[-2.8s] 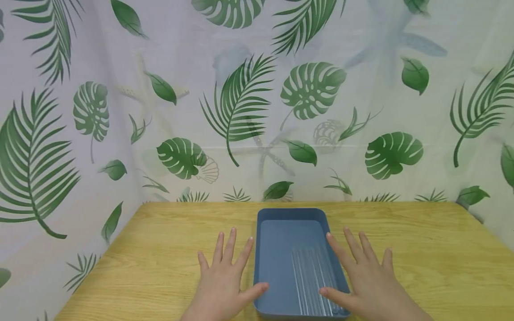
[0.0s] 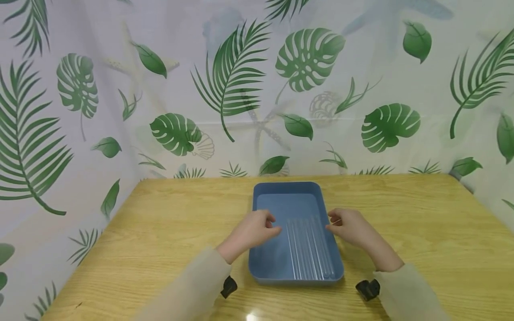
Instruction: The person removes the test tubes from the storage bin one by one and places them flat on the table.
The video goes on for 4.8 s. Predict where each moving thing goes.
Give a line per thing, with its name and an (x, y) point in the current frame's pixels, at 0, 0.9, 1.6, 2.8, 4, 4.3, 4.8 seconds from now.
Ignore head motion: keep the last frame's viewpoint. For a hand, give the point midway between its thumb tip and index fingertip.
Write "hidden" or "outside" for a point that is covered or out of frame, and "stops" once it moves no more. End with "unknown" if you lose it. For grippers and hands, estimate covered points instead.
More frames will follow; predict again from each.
clear glass test tube: (294, 249) (294, 250) (288, 249) (262, 223) (238, 232) stops
left hand: (285, 220) (297, 235) (295, 236) (271, 209) (247, 217) (247, 217) (247, 222)

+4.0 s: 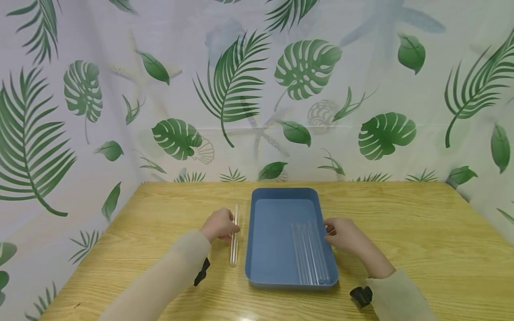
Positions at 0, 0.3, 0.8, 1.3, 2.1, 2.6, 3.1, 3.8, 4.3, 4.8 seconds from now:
left hand: (245, 221) (245, 221) (245, 226) (246, 229) (246, 227) (245, 226) (244, 222) (271, 216) (293, 235) (295, 241)

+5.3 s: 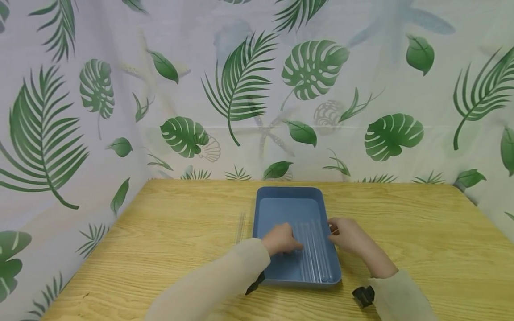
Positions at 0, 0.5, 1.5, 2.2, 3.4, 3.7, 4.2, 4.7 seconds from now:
clear glass test tube: (300, 252) (294, 252) (283, 239) (242, 215) (220, 225) (223, 229) (224, 231) (223, 235)
left hand: (302, 242) (299, 241) (290, 224) (252, 200) (234, 211) (238, 215) (238, 219) (236, 222)

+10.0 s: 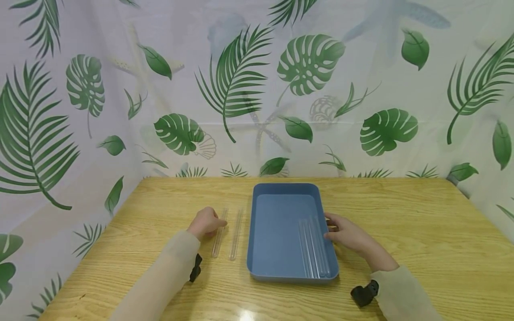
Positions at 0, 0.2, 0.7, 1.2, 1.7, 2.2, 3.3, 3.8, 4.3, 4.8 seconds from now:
left hand: (232, 218) (233, 214) (242, 216) (243, 221) stops

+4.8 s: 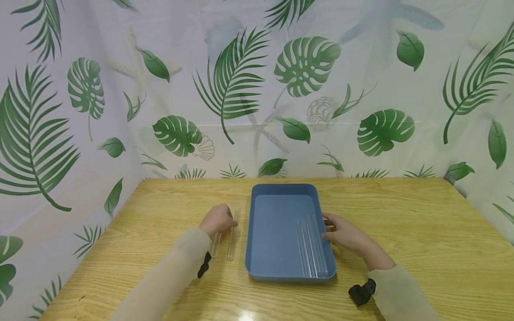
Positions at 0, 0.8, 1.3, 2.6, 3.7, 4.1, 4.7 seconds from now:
clear glass test tube: (303, 248) (303, 248) (303, 248) (304, 249) (300, 241) (294, 226) (274, 215)
left hand: (243, 221) (275, 213) (296, 226) (308, 235) (307, 227) (303, 213) (283, 200)

